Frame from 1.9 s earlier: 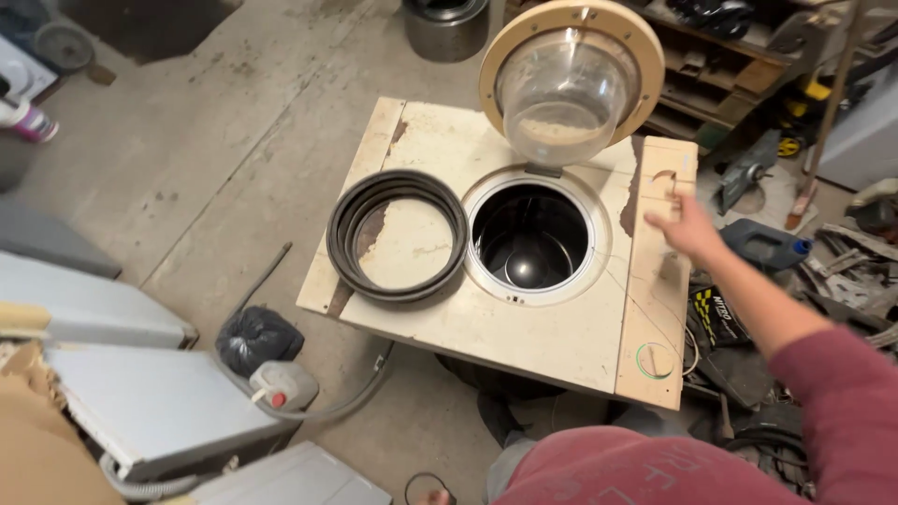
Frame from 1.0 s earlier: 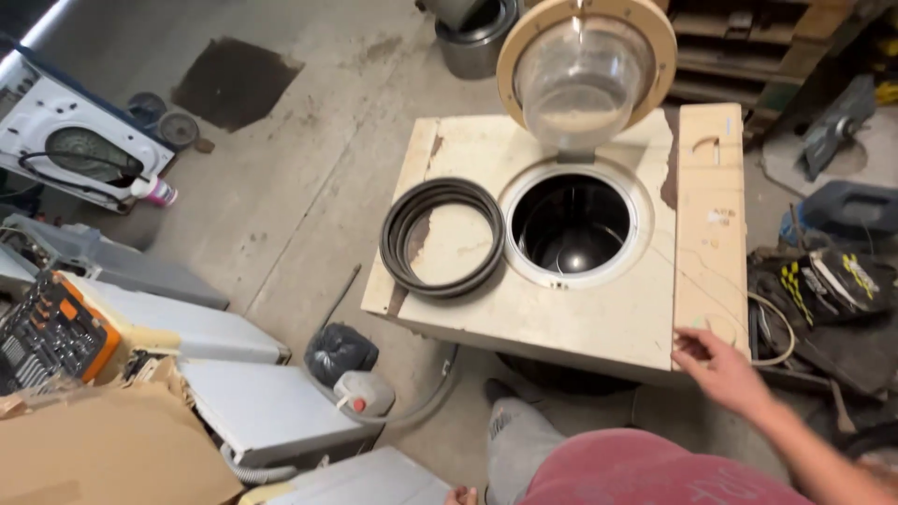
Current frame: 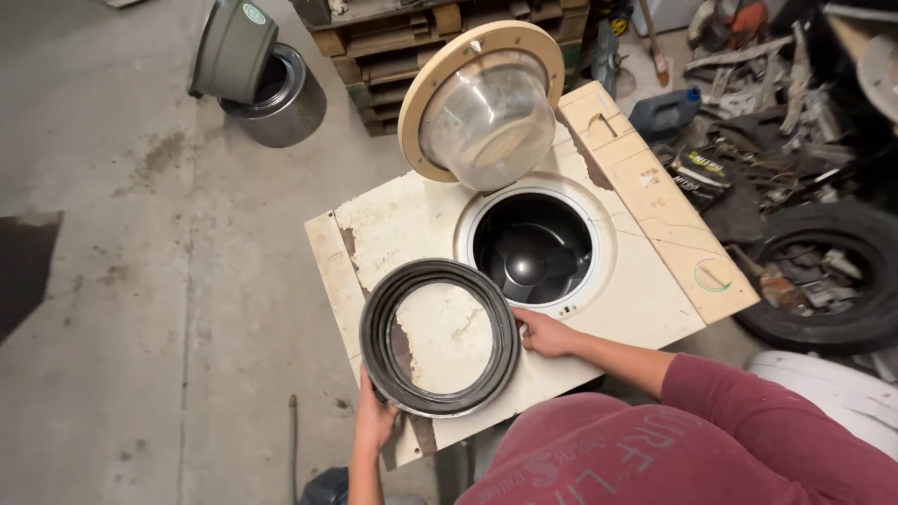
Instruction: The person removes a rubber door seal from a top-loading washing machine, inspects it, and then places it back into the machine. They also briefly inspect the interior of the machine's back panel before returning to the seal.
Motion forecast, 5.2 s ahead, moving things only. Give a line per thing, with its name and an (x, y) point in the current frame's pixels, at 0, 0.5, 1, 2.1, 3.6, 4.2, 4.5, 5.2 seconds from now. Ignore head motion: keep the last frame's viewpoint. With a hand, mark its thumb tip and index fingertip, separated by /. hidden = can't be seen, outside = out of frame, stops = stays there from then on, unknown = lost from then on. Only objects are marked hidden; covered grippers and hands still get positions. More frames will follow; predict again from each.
grey rubber door seal ring: (439, 338) (529, 230) (527, 227) (532, 253) (529, 254) (527, 244) (526, 244) (523, 236)
left hand: (404, 396)/(363, 354) (490, 305)/(430, 273) (515, 279)/(490, 262) (500, 236)/(490, 211) (501, 277)/(498, 277) (514, 290)/(501, 270) (506, 286)/(504, 274) (509, 284)/(495, 270)
right hand: (526, 341)/(504, 305) (581, 272)/(578, 229) (571, 215)/(580, 201) (568, 237)/(571, 232) (581, 275)/(575, 260) (578, 262)/(573, 251) (586, 265)/(579, 256) (567, 268)/(577, 261)

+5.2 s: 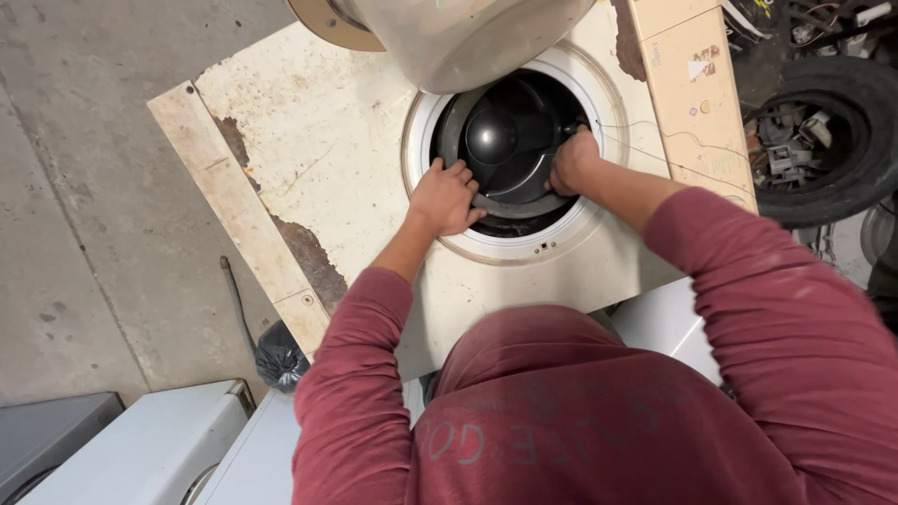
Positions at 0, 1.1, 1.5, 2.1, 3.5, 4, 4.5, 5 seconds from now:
grey rubber door seal ring: (508, 147) (509, 158) (512, 151) (505, 152) (520, 181) (430, 261) (415, 266) (422, 276)
left hand: (484, 214)/(465, 188) (475, 216)/(467, 195) (483, 221)/(467, 198) (480, 194)/(477, 199) (568, 220)/(566, 195) (373, 354)/(370, 322) (352, 325)/(329, 303) (350, 336)/(329, 314)
right hand: (555, 177)/(567, 163) (564, 197)/(594, 184) (568, 188)/(582, 181) (515, 212)/(531, 186) (525, 202)/(514, 197) (539, 212)/(540, 193) (509, 210)/(483, 191) (541, 245)/(508, 201)

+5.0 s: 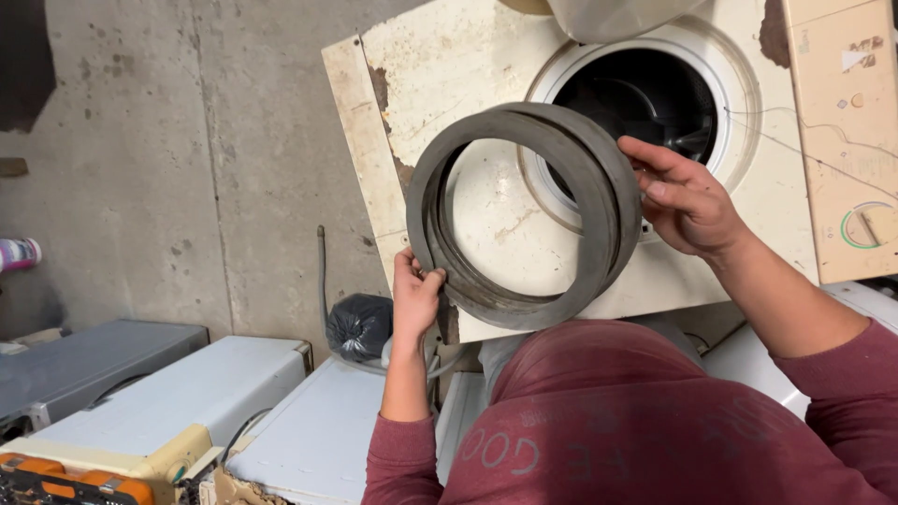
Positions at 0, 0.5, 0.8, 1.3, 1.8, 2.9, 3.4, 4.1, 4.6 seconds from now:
grey rubber door seal ring: (522, 216) (529, 217) (547, 200) (531, 195) (581, 172) (605, 174) (604, 176) (586, 167) (637, 160)
left hand: (438, 270)/(424, 247) (435, 209)/(428, 170) (478, 165)/(471, 124) (463, 203)/(446, 189) (510, 207)/(481, 182) (578, 268)/(630, 235) (596, 290)/(657, 262) (528, 248)/(529, 219) (600, 195)/(592, 159)
right hand: (655, 186)/(626, 145) (619, 234)/(617, 194) (646, 218)/(626, 208) (623, 205)/(619, 191) (675, 166)/(676, 146) (614, 273)/(601, 241) (626, 271)/(616, 256) (628, 260)/(629, 233) (680, 235)/(689, 187)

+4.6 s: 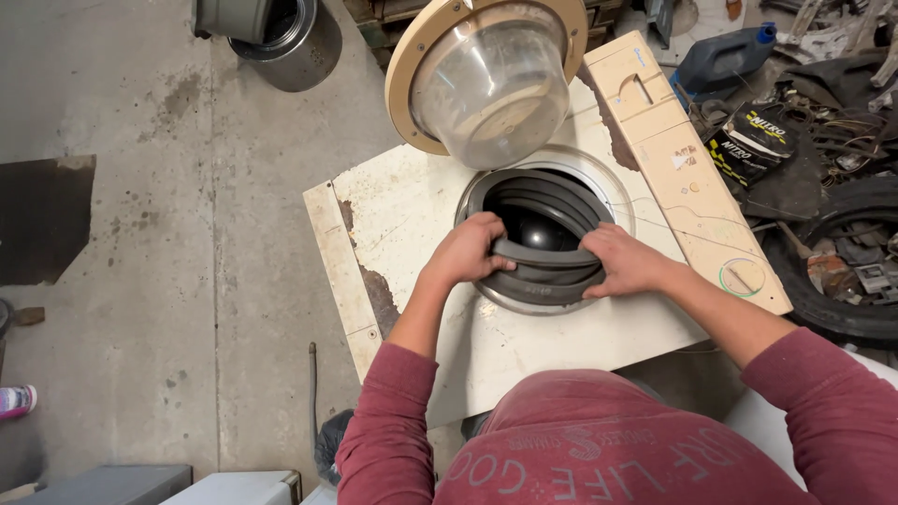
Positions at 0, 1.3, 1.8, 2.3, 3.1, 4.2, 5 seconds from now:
grey rubber door seal ring: (537, 240) (541, 242) (544, 240) (543, 249) (547, 257) (532, 264) (542, 234)
left hand: (512, 269)/(501, 242) (512, 254)/(505, 239) (508, 249)/(510, 253) (511, 253)/(514, 258) (514, 253)/(524, 251) (469, 217)/(466, 205) (538, 245)/(529, 226)
right hand: (589, 296)/(585, 256) (580, 287)/(575, 261) (576, 252)/(582, 259) (584, 267)/(579, 251) (557, 285)/(558, 290) (556, 293)/(552, 296) (535, 228)/(523, 242)

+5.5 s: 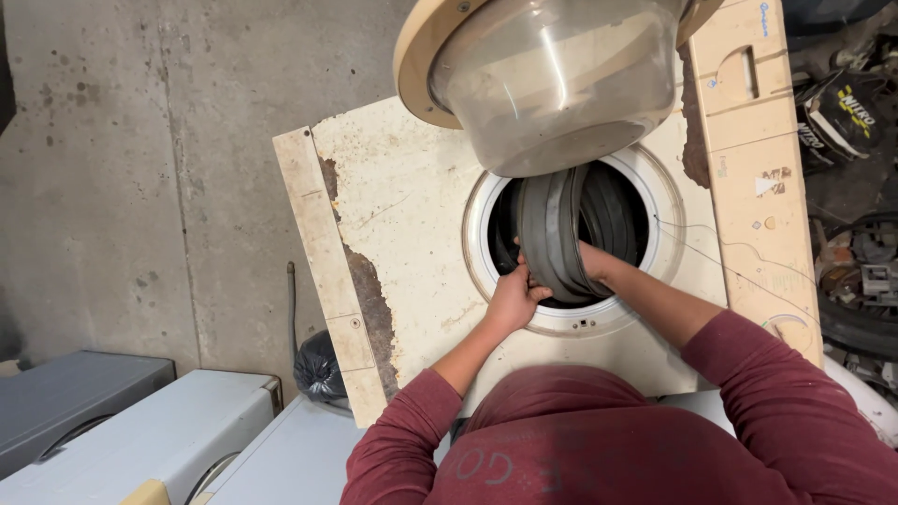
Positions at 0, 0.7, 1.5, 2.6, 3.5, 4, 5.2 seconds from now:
grey rubber door seal ring: (568, 236) (563, 236) (588, 267) (510, 314) (504, 322) (549, 338) (517, 369)
left hand: (549, 290)/(540, 271) (535, 262)/(519, 239) (575, 324)/(558, 262) (387, 347)/(425, 328) (431, 370)/(424, 341) (463, 383)/(453, 329) (448, 381)/(449, 344)
right hand: (540, 247)/(519, 241) (544, 258)/(530, 242) (576, 258)/(545, 261) (436, 377)/(457, 341) (614, 357)/(633, 341) (650, 433)/(668, 370) outside

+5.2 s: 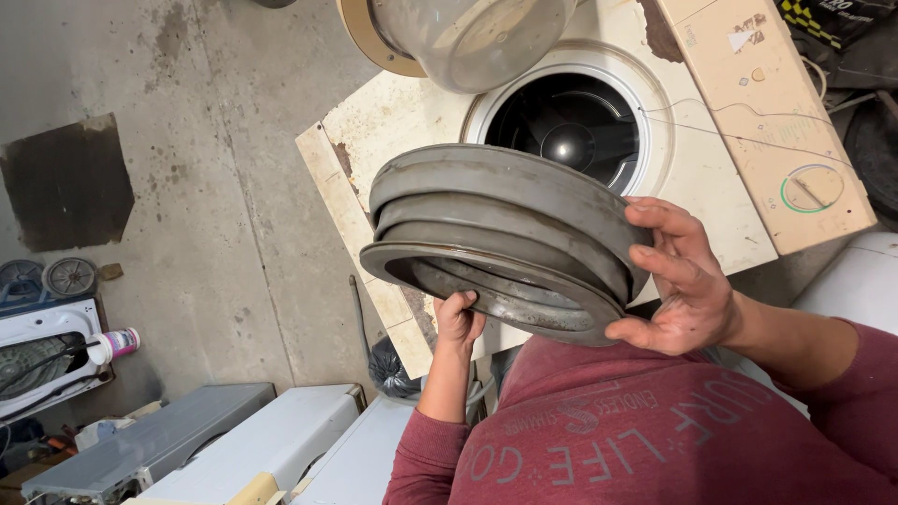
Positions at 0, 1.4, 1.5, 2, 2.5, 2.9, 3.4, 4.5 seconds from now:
grey rubber door seal ring: (505, 241) (531, 212) (533, 211) (532, 202) stops
left hand: (469, 295)/(464, 263) (462, 270)/(463, 253) (463, 270)/(463, 253) (461, 264)/(461, 254) (454, 256)/(438, 233) (456, 249)/(443, 232) (461, 250)/(453, 237) (452, 258)/(438, 235)
right hand: (607, 335)/(636, 255) (632, 266)/(667, 188) (633, 259)/(665, 185) (621, 235)/(645, 169) (604, 229)/(629, 169) (608, 229)/(635, 167) (606, 248)/(625, 199) (602, 228)/(622, 175)

